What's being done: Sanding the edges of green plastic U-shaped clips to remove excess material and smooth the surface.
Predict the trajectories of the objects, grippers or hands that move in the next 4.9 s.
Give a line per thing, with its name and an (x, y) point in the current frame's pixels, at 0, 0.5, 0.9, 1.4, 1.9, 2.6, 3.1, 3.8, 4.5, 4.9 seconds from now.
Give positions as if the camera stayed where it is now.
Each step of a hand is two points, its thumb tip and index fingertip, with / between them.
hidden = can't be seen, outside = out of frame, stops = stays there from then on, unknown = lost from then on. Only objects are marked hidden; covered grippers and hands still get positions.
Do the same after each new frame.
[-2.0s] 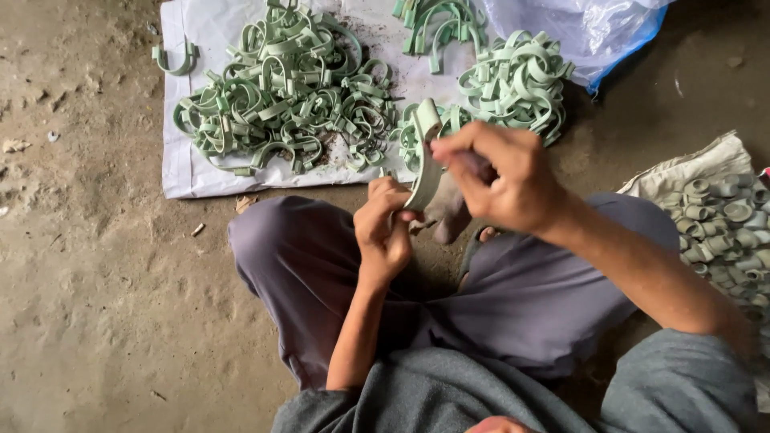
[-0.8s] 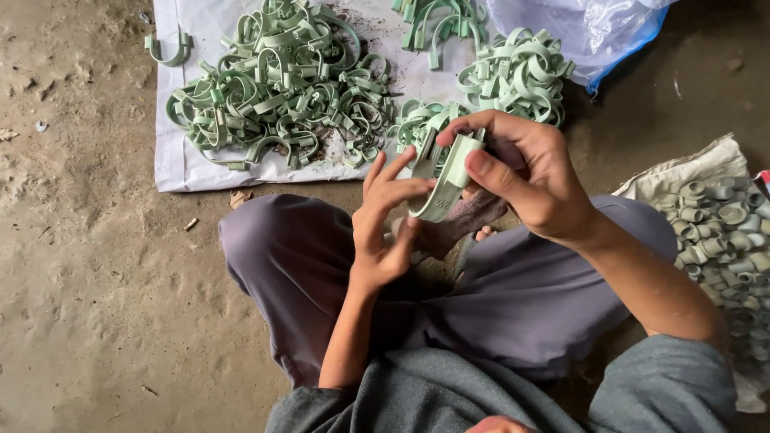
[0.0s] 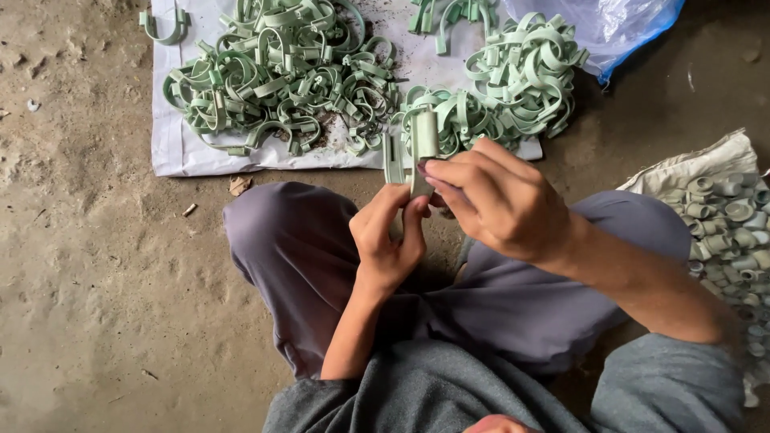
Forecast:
green plastic U-shaped clip: (416, 162) (407, 164) (403, 158) (408, 175) (408, 175) (431, 177) (398, 188) (420, 144) (428, 131) (432, 150)
purple-pink sanding cloth: (440, 186) (438, 206) (440, 210) (461, 199) (464, 190) (468, 178) (468, 189) (482, 204) (450, 205) (467, 200)
left hand: (419, 196)/(422, 193) (403, 196)/(413, 195) (392, 190)/(406, 193) (389, 199)/(410, 213) (387, 192)/(407, 212) (412, 211)/(428, 212) (417, 205)/(427, 205) (423, 202)/(415, 179) (422, 203)/(432, 178) (439, 215)/(435, 189)
right hand: (431, 182)/(435, 166) (428, 195)/(427, 176) (434, 190)/(428, 178) (451, 181)/(443, 144) (441, 148)/(435, 146) (470, 138)/(460, 131) (463, 151)/(461, 155) (439, 219)/(440, 180) (426, 202)/(416, 182) (465, 187)/(460, 169)

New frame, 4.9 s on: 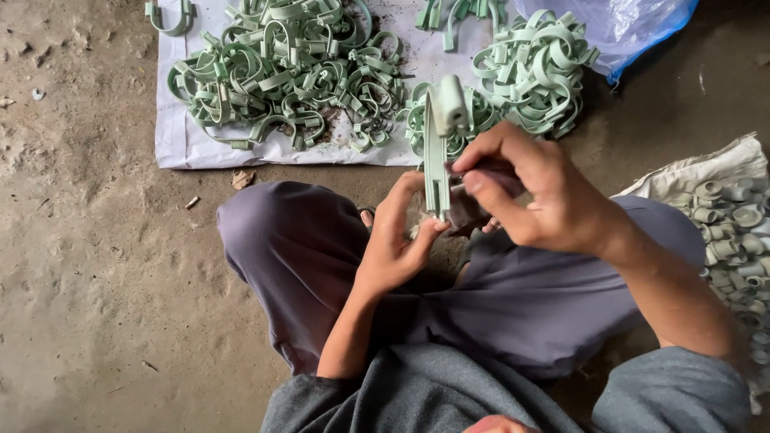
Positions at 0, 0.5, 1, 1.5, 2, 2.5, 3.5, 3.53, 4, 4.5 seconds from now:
green plastic U-shaped clip: (437, 147) (446, 134) (446, 134) (455, 137) (459, 138) (458, 140) (453, 147) stops
purple-pink sanding cloth: (472, 198) (472, 197) (469, 197) (475, 192) (451, 184) (455, 200) (474, 178) (474, 181) (459, 208) (480, 145)
left hand: (442, 214)/(438, 187) (442, 219)/(432, 181) (435, 213)/(431, 178) (445, 209)/(450, 188) (422, 192)/(433, 203) (419, 196)/(438, 205) (459, 223)/(447, 202) (449, 210)/(446, 202) (425, 194)/(434, 199) (424, 199)/(425, 196)
right hand: (470, 185)/(465, 167) (452, 201)/(444, 181) (445, 193)/(442, 177) (452, 170)/(456, 154) (432, 173)/(431, 172) (436, 175)/(432, 177) (475, 134)/(465, 129) (473, 136)/(464, 131) (442, 181)/(435, 186) (460, 166)/(453, 168)

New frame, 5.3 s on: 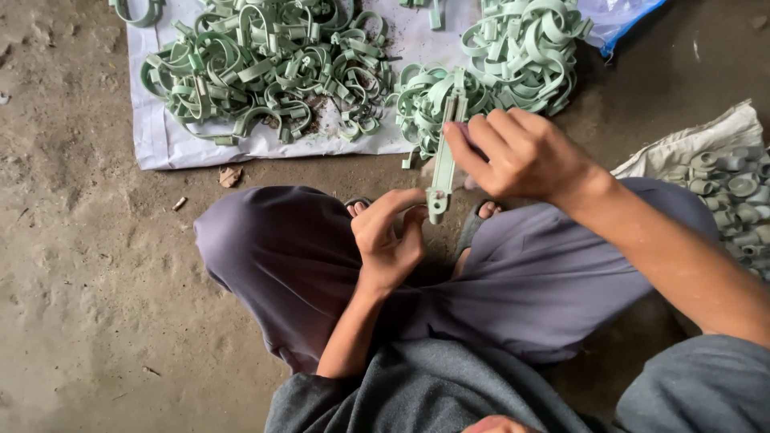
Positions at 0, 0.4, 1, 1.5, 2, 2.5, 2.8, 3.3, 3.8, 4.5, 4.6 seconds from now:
green plastic U-shaped clip: (445, 156) (447, 164) (430, 198) (445, 177) (426, 153) (407, 160) (414, 163) (414, 172) (419, 173) (431, 173) (426, 173)
purple-pink sanding cloth: (472, 159) (470, 150) (489, 168) (497, 153) (476, 166) (473, 174) (456, 153) (500, 142) (472, 171) stops
left hand: (424, 200)/(430, 201) (413, 204)/(430, 202) (395, 201)/(387, 164) (412, 204)/(395, 168) (415, 200)/(427, 210) (386, 195)/(407, 210) (386, 195)/(412, 214) (384, 211)/(411, 229) (400, 218)/(420, 223) (413, 224)/(437, 221) (409, 223)/(435, 221)
right hand: (461, 134)/(457, 128) (463, 128)/(452, 136) (504, 108)/(487, 97) (468, 123)/(465, 104) (475, 152)/(475, 143) (470, 139)/(469, 128) (457, 147)/(451, 146) (491, 143)/(504, 99) (454, 153)/(465, 132) (460, 140)/(460, 133) (457, 144)/(457, 138)

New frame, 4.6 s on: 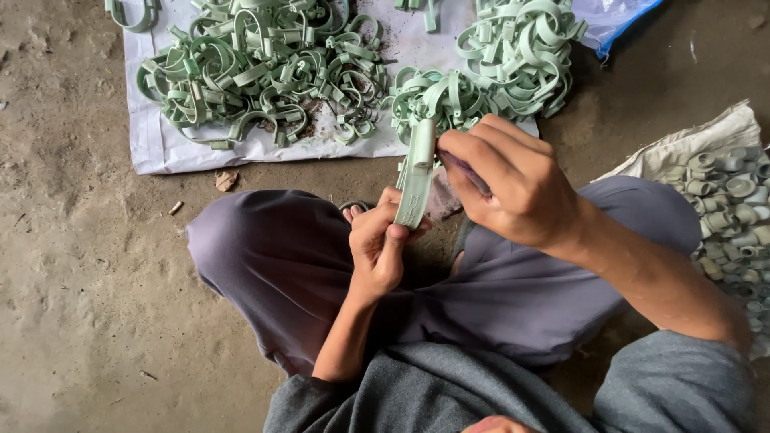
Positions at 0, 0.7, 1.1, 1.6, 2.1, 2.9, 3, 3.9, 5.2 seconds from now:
green plastic U-shaped clip: (416, 180) (407, 173) (412, 173) (395, 176) (401, 174) (391, 185) (392, 187) (393, 171) (397, 183)
purple-pink sanding cloth: (457, 180) (440, 180) (435, 199) (455, 202) (432, 191) (480, 146) (458, 163) (473, 159) (441, 195)
left hand: (398, 231)/(426, 227) (384, 215)/(412, 222) (385, 212)/(408, 227) (376, 211)/(381, 234) (372, 205)/(402, 221) (357, 186)/(369, 208) (362, 186)/(369, 208) (395, 221)/(406, 229) (415, 209)/(406, 204)
right hand: (447, 152)/(445, 145) (424, 168)/(436, 152) (432, 172)/(426, 167) (454, 148)/(451, 137) (436, 166)/(432, 160) (487, 120)/(487, 106) (464, 138)/(467, 127) (487, 121)/(483, 108) (462, 157)/(444, 160)

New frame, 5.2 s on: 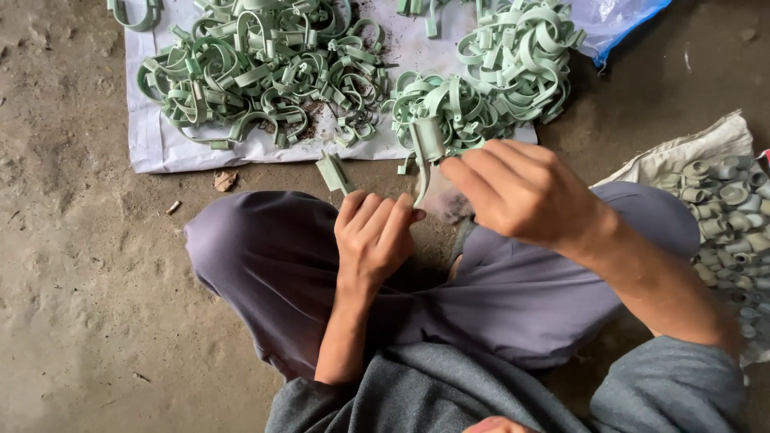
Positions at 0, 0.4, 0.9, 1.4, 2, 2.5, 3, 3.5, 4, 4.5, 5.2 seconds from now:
green plastic U-shaped clip: (403, 186) (416, 183) (411, 175) (421, 172) (424, 174) (415, 176) (428, 172) (440, 178) (413, 136) (411, 142) (423, 142)
purple-pink sanding cloth: (448, 198) (434, 197) (467, 201) (457, 180) (470, 185) (451, 180) (467, 189) (476, 192) (461, 210) (454, 212) (442, 180)
left hand: (420, 213)/(410, 207) (417, 228)/(422, 219) (398, 226)/(415, 227) (413, 219)/(425, 217) (412, 223)/(428, 222) (404, 225)/(422, 227) (417, 219)/(430, 197) (400, 203)/(420, 203) (411, 229)/(421, 188) (415, 210)/(423, 193) (431, 208)/(432, 182)
right hand: (469, 161)/(451, 164) (451, 172)/(428, 164) (448, 187)/(443, 182) (437, 170)/(442, 165) (453, 168)/(454, 153) (452, 151)/(459, 155) (434, 170)/(437, 167) (484, 141)/(473, 88) (450, 201)/(431, 173) (433, 211)/(426, 180) (439, 199)/(449, 163)

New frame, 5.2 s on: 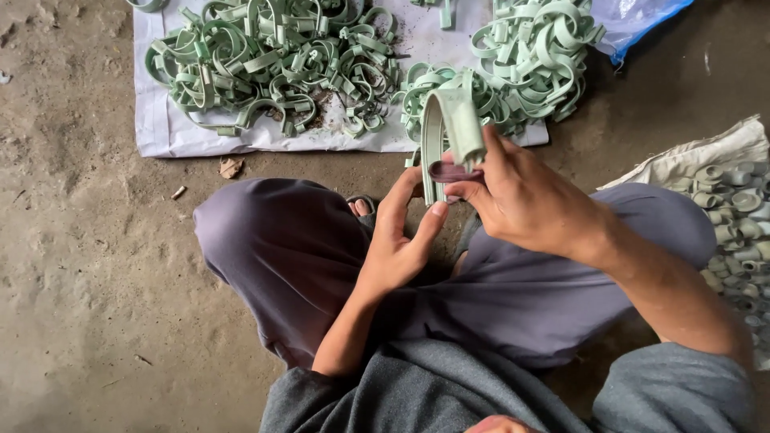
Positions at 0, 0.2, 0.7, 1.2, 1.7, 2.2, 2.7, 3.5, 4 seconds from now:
green plastic U-shaped clip: (438, 132) (442, 132) (441, 133) (441, 135) (421, 131) (424, 133) (425, 133) (437, 124) (423, 132)
purple-pink sanding cloth: (455, 173) (460, 183) (458, 198) (451, 184) (441, 218) (428, 187) (446, 176) (444, 202) (447, 162)
left hand: (442, 201)/(445, 175) (435, 200)/(438, 180) (422, 199)/(433, 179) (412, 210)/(431, 192) (404, 204)/(421, 181) (409, 212)/(424, 183) (411, 211)/(424, 189) (408, 197)/(423, 197) (405, 194)/(405, 202)
right hand: (451, 193)/(463, 156) (440, 181)/(438, 172) (434, 172)/(423, 159) (449, 163)/(424, 143) (442, 184)/(411, 168) (430, 187)/(413, 171) (449, 148)/(426, 129) (441, 163)/(429, 151) (450, 128)/(437, 112)

